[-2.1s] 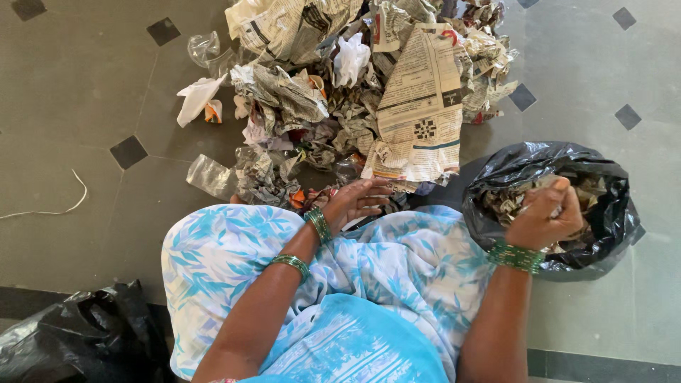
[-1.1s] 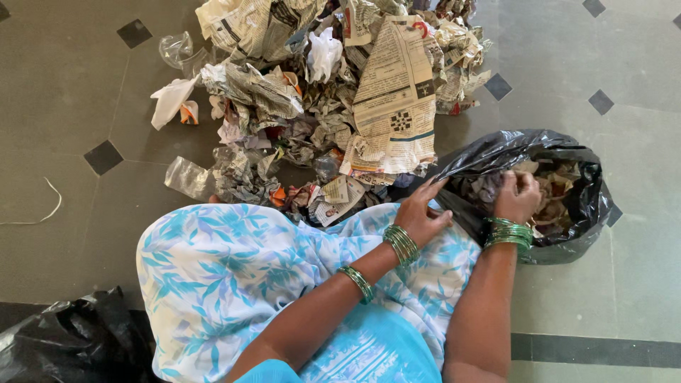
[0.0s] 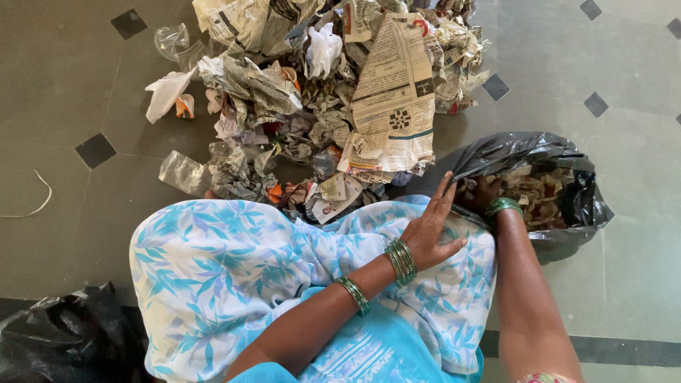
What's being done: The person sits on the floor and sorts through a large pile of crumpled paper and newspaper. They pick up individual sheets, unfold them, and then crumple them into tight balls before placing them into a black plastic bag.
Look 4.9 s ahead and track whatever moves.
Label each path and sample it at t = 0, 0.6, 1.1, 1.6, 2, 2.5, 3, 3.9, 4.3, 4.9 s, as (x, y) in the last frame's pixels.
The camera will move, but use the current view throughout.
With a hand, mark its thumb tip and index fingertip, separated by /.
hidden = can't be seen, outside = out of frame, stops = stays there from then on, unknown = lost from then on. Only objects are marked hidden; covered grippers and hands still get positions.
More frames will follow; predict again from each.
newspaper sheet with purple advert: (390, 102) (390, 102) (390, 102) (392, 103) (386, 110) (390, 125) (384, 136) (374, 148) (369, 167) (373, 179)
left hand: (463, 244)/(452, 180) (453, 237)/(443, 180) (413, 197)/(410, 164) (353, 195)/(357, 171) (340, 182)/(346, 176) (333, 173)/(331, 165) (333, 176)/(313, 147) (324, 179)/(312, 141) (313, 164)/(297, 134) (305, 165)/(288, 140)
right hand: (457, 196)/(460, 173) (465, 194)/(485, 165) (478, 171)/(489, 156) (405, 150)/(420, 130) (398, 159)/(404, 149) (375, 179)/(385, 158) (355, 193)/(357, 166) (379, 176)/(386, 150) (385, 174)/(383, 170) (399, 168)/(397, 158)

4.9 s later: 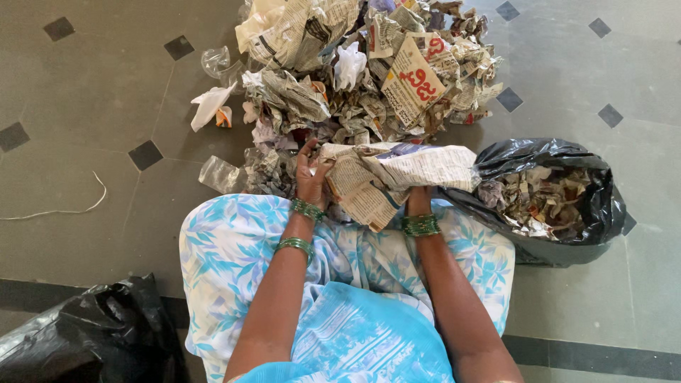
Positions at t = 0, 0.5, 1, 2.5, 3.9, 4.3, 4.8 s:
newspaper sheet with purple advert: (392, 178) (388, 171) (388, 157) (380, 144) (376, 145) (381, 144) (400, 110)
left hand: (330, 165)/(315, 144) (299, 151)/(328, 146) (311, 157)/(316, 149) (314, 150)/(312, 153) (296, 150)/(302, 156) (294, 151)/(300, 147) (337, 159)/(329, 141)
right hand: (415, 172)/(412, 164) (422, 171)/(423, 161) (431, 169)/(438, 161) (449, 159)/(452, 156) (444, 161)/(447, 157) (455, 160)/(458, 158) (442, 166)/(437, 159)

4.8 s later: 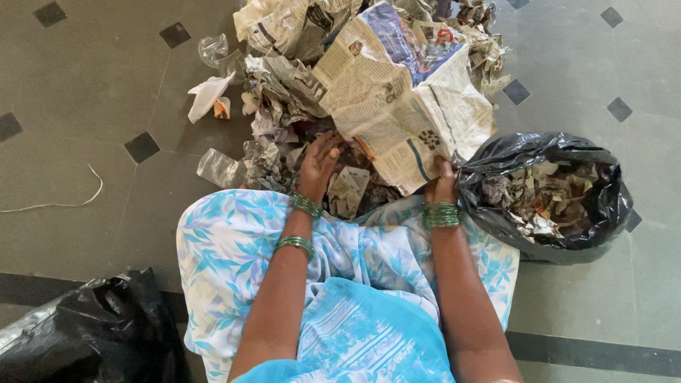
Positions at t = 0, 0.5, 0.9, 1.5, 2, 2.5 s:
newspaper sheet with purple advert: (402, 100) (368, 118) (359, 146) (381, 118) (338, 117) (367, 154)
left hand: (336, 152)/(328, 133) (320, 153)/(322, 150) (310, 153)/(316, 161) (291, 137)/(301, 114) (307, 167)/(311, 152) (309, 149)/(314, 146)
right hand: (444, 159)/(439, 152) (441, 156)/(423, 140) (488, 147)/(448, 130) (456, 152)/(472, 132) (445, 151)/(430, 131) (456, 155)/(425, 141)

